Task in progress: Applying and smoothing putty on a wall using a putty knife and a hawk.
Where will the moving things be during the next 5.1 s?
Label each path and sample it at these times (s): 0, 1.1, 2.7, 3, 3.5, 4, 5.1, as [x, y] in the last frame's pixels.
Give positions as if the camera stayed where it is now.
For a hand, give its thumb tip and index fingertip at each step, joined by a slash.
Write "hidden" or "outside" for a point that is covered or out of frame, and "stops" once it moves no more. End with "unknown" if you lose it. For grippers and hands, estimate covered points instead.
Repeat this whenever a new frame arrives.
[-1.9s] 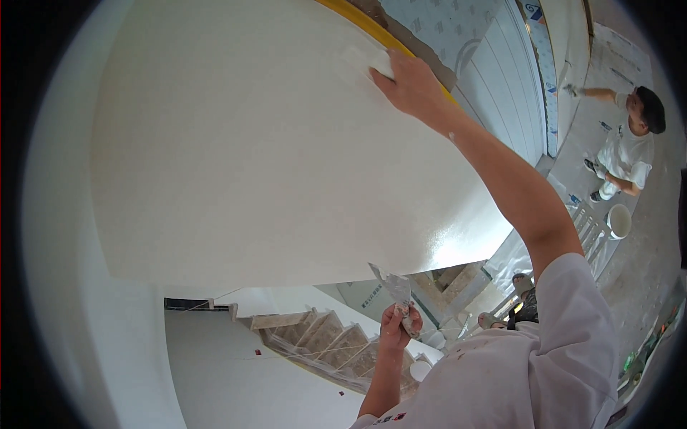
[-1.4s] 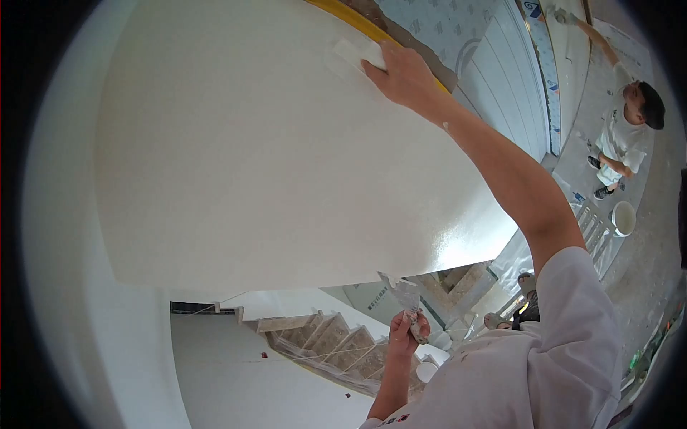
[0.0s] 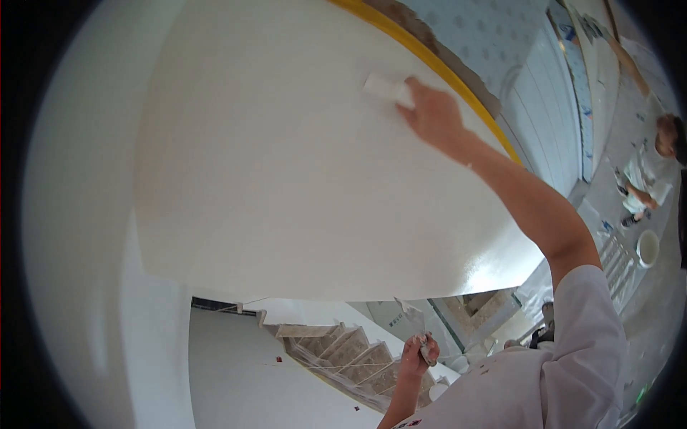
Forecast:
small white-handled finishing trowel: [393, 91] [211, 29] [443, 238] [390, 289] [428, 292] [420, 297] [443, 282]
wide metal putty knife: [418, 325] [423, 331] [439, 360] [448, 377] [454, 389] [451, 380] [456, 384]
left hand: [413, 340]/[425, 340] [419, 343]/[430, 342] [436, 367]/[445, 365] [447, 384]/[455, 381] [453, 397]/[461, 395] [448, 389]/[455, 388] [455, 390]/[462, 390]
right hand: [386, 107]/[394, 95] [210, 65]/[231, 45] [443, 255]/[436, 239] [401, 295]/[395, 281] [431, 301]/[424, 292] [422, 304]/[415, 297] [451, 290]/[444, 283]

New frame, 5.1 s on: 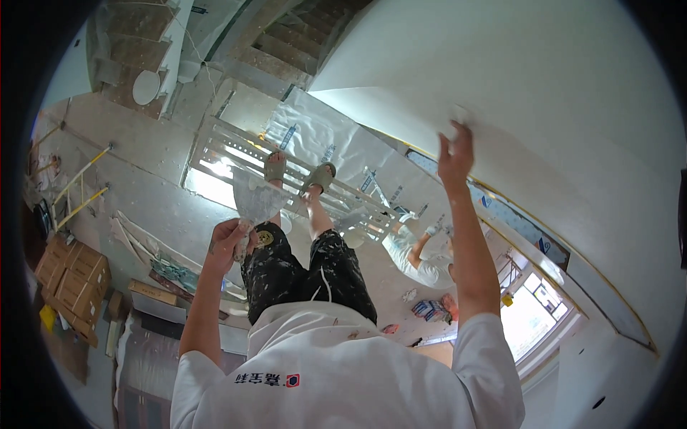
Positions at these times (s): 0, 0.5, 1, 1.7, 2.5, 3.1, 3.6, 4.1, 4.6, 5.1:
small white-handled finishing trowel: [457, 120] [456, 142] [406, 126] [443, 135] [494, 192] [518, 187] [584, 216] [556, 214] [549, 235] [575, 243]
wide metal putty knife: [253, 210] [238, 201] [232, 198] [273, 203] [343, 217] [368, 223] [343, 222] [349, 220] [371, 229] [377, 233]
left hand: [246, 223]/[254, 230] [231, 217]/[235, 223] [225, 211]/[226, 216] [269, 217]/[268, 228] [342, 230]/[335, 238] [365, 233]/[357, 241] [338, 232]/[331, 240] [340, 233]/[335, 242] [364, 244]/[356, 250] [369, 249]/[361, 255]
right hand: [440, 133]/[455, 121] [446, 143]/[459, 135] [416, 133]/[410, 130] [447, 149]/[441, 145] [493, 191]/[493, 197] [516, 193]/[507, 188] [569, 220]/[567, 212] [544, 219]/[543, 219] [549, 236]/[547, 236] [569, 240]/[567, 245]

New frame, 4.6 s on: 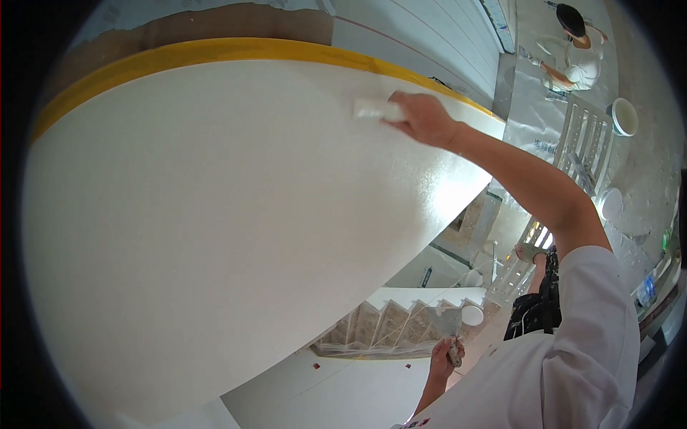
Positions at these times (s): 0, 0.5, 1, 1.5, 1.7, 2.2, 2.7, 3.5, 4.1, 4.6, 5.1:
small white-handled finishing trowel: [381, 109] [325, 103] [245, 147] [253, 156] [212, 160] [172, 270] [150, 281] [122, 364] [530, 205] [481, 259] [469, 298]
wide metal putty knife: [450, 327] [449, 327] [445, 328] [446, 325] [446, 328] [441, 336] [438, 350] [446, 352] [481, 367] [498, 372] [493, 379]
left hand: [447, 340]/[456, 340] [446, 342]/[456, 341] [446, 342]/[456, 339] [446, 340]/[456, 338] [446, 338]/[456, 337] [443, 348]/[453, 344] [441, 360]/[451, 355] [450, 366]/[459, 358] [490, 377]/[497, 369] [502, 374]/[509, 368] [498, 386]/[503, 379]
right hand: [381, 117]/[388, 97] [337, 125]/[343, 103] [272, 143]/[270, 117] [259, 162]/[257, 128] [231, 197]/[237, 155] [196, 297]/[192, 258] [138, 301]/[146, 269] [139, 385]/[136, 356] [534, 221]/[537, 200] [483, 270]/[490, 248] [472, 304]/[470, 292]

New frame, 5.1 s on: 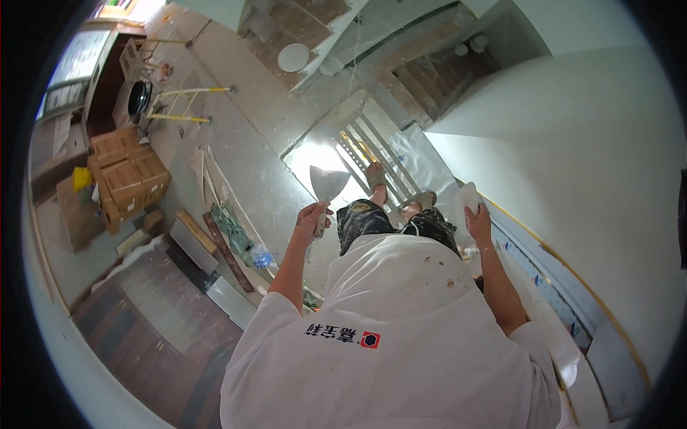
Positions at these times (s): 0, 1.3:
small white-handled finishing trowel: [468, 202] [301, 129]
wide metal putty knife: [326, 190] [293, 170]
left hand: [321, 204]/[328, 206] [288, 203]/[306, 199]
right hand: [465, 205]/[473, 205] [290, 130]/[303, 125]

